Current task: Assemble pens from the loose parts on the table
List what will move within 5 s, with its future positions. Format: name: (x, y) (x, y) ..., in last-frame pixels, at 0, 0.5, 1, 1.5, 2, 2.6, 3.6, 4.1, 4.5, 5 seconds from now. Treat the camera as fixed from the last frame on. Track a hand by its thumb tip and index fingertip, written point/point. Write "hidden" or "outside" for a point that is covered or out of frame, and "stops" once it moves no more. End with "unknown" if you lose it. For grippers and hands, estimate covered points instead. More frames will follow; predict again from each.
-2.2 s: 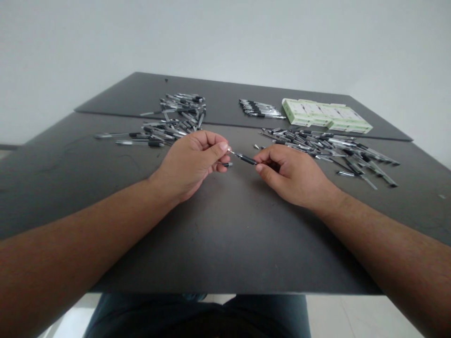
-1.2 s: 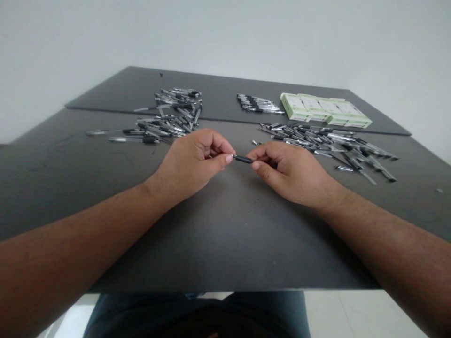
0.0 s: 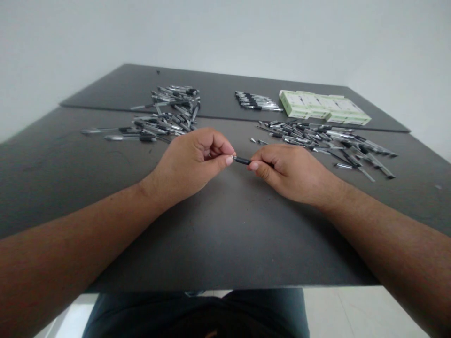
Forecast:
clear pen with black grip: (249, 162) (252, 164) (249, 163) (248, 162) (252, 163) (251, 163) hidden hidden hidden (244, 187)
silver cone pen tip: (233, 158) (233, 158) (234, 158) (233, 158) (232, 158) (234, 159) hidden hidden hidden (220, 185)
left hand: (232, 160)/(228, 157) (232, 160)/(229, 158) (234, 160)/(228, 157) (232, 162)/(229, 157) (230, 162)/(228, 160) (229, 161)/(227, 162) (205, 132)/(207, 141) (216, 148)/(212, 153) (216, 155)/(210, 156) (170, 111)/(164, 106)

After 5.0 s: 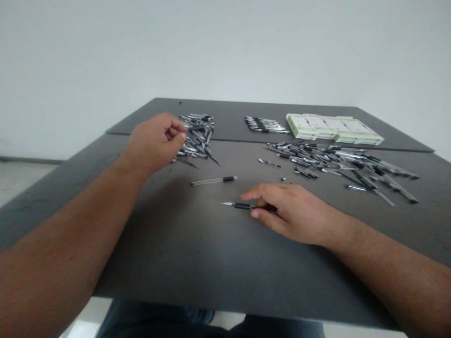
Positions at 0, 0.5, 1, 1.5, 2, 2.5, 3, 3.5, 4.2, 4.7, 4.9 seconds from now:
clear pen with black grip: (251, 207) (254, 205) (254, 207) (252, 209) (251, 211) (249, 214) (245, 215) (245, 214) (255, 199) (264, 182) (263, 184)
silver cone pen tip: (228, 204) (231, 202) (231, 205) (229, 206) (227, 210) (225, 213) (222, 213) (222, 212) (232, 196) (244, 178) (242, 179)
clear pen cap with black clip: hidden hidden hidden hidden hidden hidden hidden hidden (225, 169) (233, 178) (234, 180)
left hand: (188, 138)/(183, 133) (161, 154)/(167, 152) (151, 149)/(154, 145) (174, 147)/(182, 146) (189, 154)/(194, 152) (196, 154)/(200, 153) (205, 150)/(211, 147) (208, 147)/(209, 150) (219, 171)/(221, 169) (224, 178)/(228, 176) (224, 180)/(229, 178)
right hand: (253, 210)/(241, 201) (255, 208)/(246, 206) (254, 209)/(244, 207) (255, 210)/(245, 208) (253, 213)/(243, 212) (250, 218)/(240, 214) (247, 221)/(238, 216) (247, 219)/(238, 215) (256, 203)/(248, 201) (268, 185)/(258, 183) (267, 185)/(257, 184)

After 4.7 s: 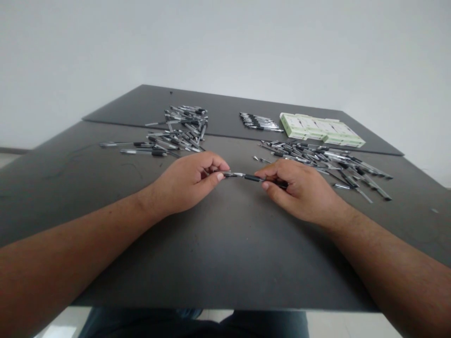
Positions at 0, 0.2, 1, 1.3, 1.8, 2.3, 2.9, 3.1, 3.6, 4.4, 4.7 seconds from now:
clear pen with black grip: (261, 179) (260, 181) (255, 184) (256, 183) (256, 186) stops
clear pen cap with black clip: (229, 175) (230, 176) (233, 180) stops
left hand: (220, 175)/(224, 173) (221, 176)/(225, 174) (227, 183)/(224, 187) (224, 182)/(222, 190) (225, 184)/(221, 195) (226, 187)/(222, 198) (224, 184)/(219, 193) (224, 184)/(217, 193) (224, 184)/(218, 194) (223, 183)/(217, 190) (222, 182)/(217, 189)
right hand: (265, 182)/(254, 180) (264, 182)/(254, 181) (261, 187)/(249, 185) (261, 187)/(255, 187) (261, 189)/(259, 193) (259, 190)/(261, 196) (257, 190)/(258, 195) stops

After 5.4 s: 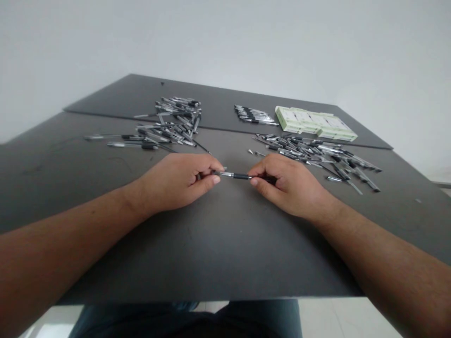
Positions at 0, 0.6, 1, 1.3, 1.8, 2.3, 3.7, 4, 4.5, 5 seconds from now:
clear pen with black grip: (249, 177) (258, 164) (265, 128) (265, 125) hidden hidden hidden hidden hidden hidden
clear pen cap with black clip: (225, 174) (235, 159) (252, 128) hidden hidden hidden hidden hidden hidden hidden
left hand: (216, 178)/(220, 174) (214, 176)/(216, 177) (216, 179)/(217, 184) (217, 181)/(218, 186) (217, 182)/(219, 186) (217, 180)/(217, 185) (218, 184)/(217, 188) (218, 184)/(217, 188) (218, 184)/(217, 188) (213, 168)/(217, 163)
right hand: (253, 179)/(250, 181) (261, 168)/(257, 170) (273, 130)/(269, 131) (268, 126)/(265, 128) (266, 124)/(265, 125) (281, 146)/(278, 146) (270, 145)/(273, 145) (272, 143)/(274, 141) (270, 146)/(271, 144) (267, 146)/(263, 143)

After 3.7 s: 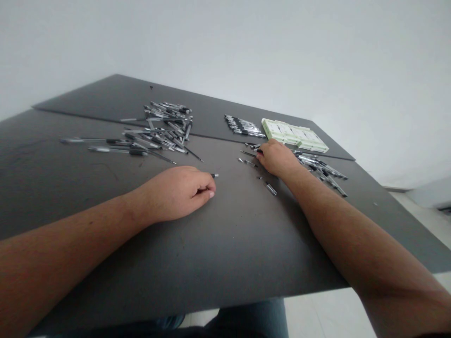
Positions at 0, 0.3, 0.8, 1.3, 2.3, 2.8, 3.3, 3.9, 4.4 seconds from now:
clear pen barrel with black grip: hidden hidden (259, 152) (255, 154) (263, 153) (259, 159) (258, 163) stops
thin black ink refill: (249, 154) (249, 154) (250, 155) (243, 152) (227, 170) (219, 162) (219, 163) stops
left hand: (210, 191)/(208, 195) (210, 191)/(208, 195) (210, 192)/(208, 195) (206, 176)/(209, 170) (202, 171)/(201, 173) (196, 164)/(193, 165) stops
right hand: (258, 154)/(260, 153) (259, 152)/(261, 150) (257, 155)/(259, 153) (255, 155)/(252, 152) (260, 159)/(248, 144) (260, 162)/(249, 155) (259, 167)/(252, 164) stops

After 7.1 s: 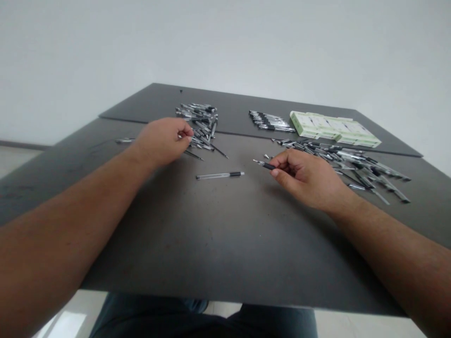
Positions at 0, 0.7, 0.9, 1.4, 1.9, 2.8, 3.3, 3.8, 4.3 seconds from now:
clear pen barrel with black grip: (273, 167) (272, 171) (272, 171) (272, 172) (271, 173) (269, 176) stops
thin black ink refill: (256, 161) (253, 165) (254, 166) (253, 168) (251, 170) hidden hidden hidden hidden
thin black ink refill: (193, 154) (193, 154) (197, 158) (192, 167) (192, 167) (192, 170) (187, 161) (181, 149) (181, 149)
left hand: (187, 138)/(190, 138) (196, 147)/(201, 148) (191, 145)/(196, 146) (195, 152)/(196, 153) (194, 151)/(195, 153) (196, 153)/(193, 157) (212, 154)/(210, 155) (230, 175)/(229, 177) (232, 175)/(231, 177)
right hand: (274, 172)/(270, 171) (272, 175)/(268, 174) (273, 175)/(268, 175) (272, 176)/(268, 175) (270, 178)/(267, 176) (268, 178)/(266, 179) (268, 179)/(265, 179) stops

